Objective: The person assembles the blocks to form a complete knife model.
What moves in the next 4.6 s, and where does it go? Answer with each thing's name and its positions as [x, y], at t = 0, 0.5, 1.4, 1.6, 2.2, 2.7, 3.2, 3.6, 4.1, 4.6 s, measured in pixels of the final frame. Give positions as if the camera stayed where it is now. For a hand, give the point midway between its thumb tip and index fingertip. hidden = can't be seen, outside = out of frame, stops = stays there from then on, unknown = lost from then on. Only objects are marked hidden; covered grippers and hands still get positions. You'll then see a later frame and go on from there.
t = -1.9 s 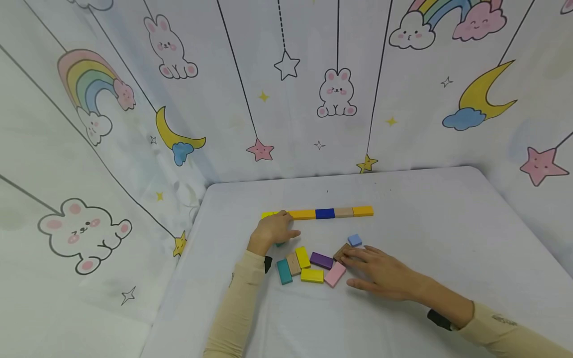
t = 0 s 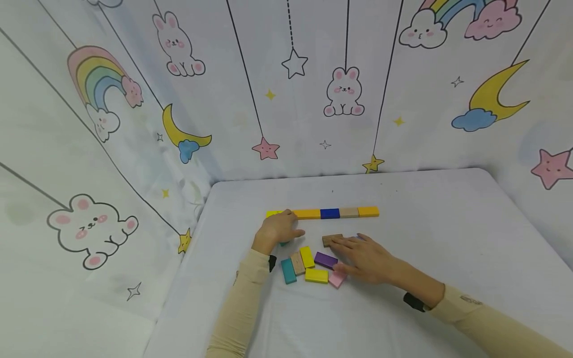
brown wooden block: [333, 241] [328, 235] [323, 227] [321, 226] [319, 223] stops
right hand: [333, 257] [329, 252] [321, 243] [320, 241] [317, 239] unknown

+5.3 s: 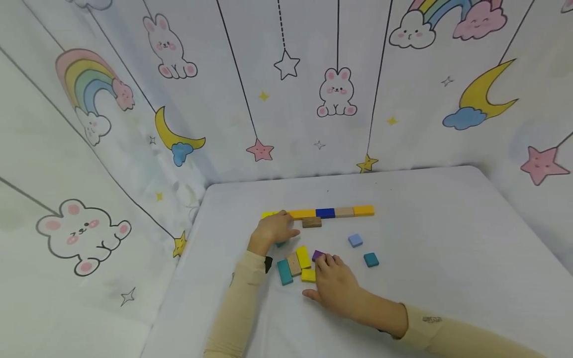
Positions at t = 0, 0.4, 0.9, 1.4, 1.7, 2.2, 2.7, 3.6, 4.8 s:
purple block: [321, 257] [327, 248] [329, 243] [329, 239] [330, 234] [331, 230] [331, 228] [329, 223] [328, 222]
right hand: [315, 280] [318, 268] [321, 261] [322, 256] [323, 251] [324, 245] [325, 243] [324, 238] [325, 236]

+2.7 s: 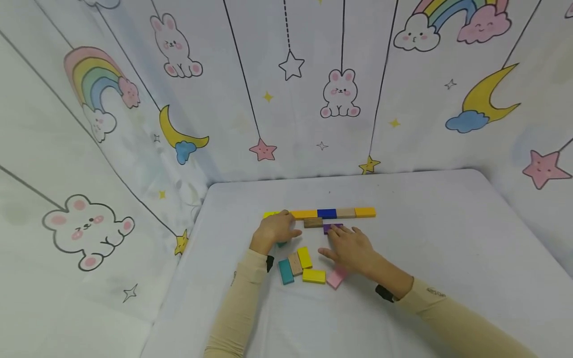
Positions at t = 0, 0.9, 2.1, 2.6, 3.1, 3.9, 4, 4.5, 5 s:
yellow block: [304, 257] [304, 257] [304, 257] [304, 257] [304, 258] [309, 256] [310, 257] [313, 256] [318, 254]
right hand: [326, 243] [326, 238] [326, 236] [314, 245] [306, 262] [310, 267] [312, 267] [314, 270] [320, 270]

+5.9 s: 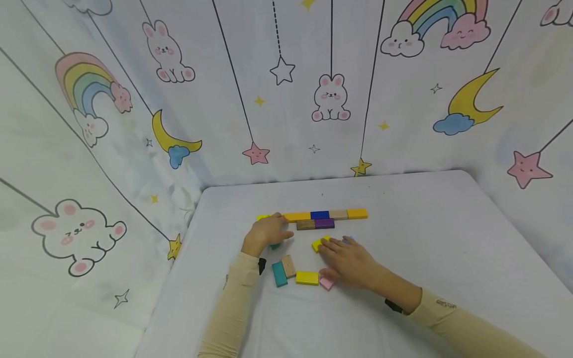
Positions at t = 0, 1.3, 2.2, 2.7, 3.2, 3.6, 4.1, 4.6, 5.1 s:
yellow block: [321, 244] [339, 234] [344, 232] [345, 228] [344, 225] stops
right hand: [321, 262] [337, 251] [341, 248] [341, 244] [340, 242] [340, 239] [339, 237] [337, 236] [341, 243]

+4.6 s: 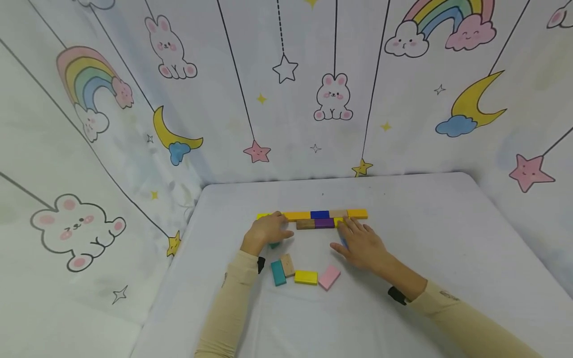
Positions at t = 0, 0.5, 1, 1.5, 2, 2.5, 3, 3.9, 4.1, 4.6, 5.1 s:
small light blue block: [346, 243] [346, 243] [348, 245] [348, 242] [352, 239] [357, 235] [358, 234] [360, 228] stops
right hand: [338, 236] [341, 244] [345, 252] [348, 256] [352, 252] [357, 247] [357, 246] [358, 241] [358, 241] [358, 240] [356, 236]

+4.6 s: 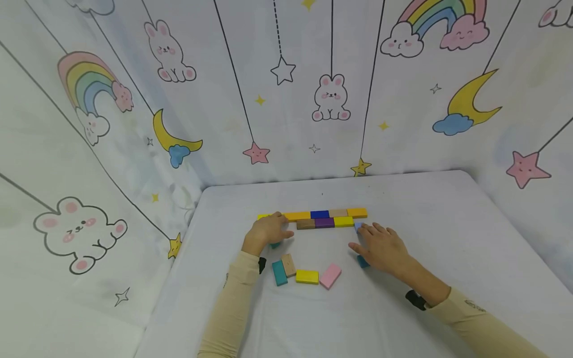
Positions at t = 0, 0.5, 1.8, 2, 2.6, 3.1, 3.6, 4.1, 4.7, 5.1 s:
pink block: [331, 275] [331, 275] [331, 275] [331, 275] [331, 275] [331, 275] [329, 276] [328, 276] [326, 264] [324, 258]
right hand: [357, 239] [356, 235] [354, 231] [351, 231] [349, 250] [337, 273] [334, 293] [334, 292] [332, 284] [327, 280]

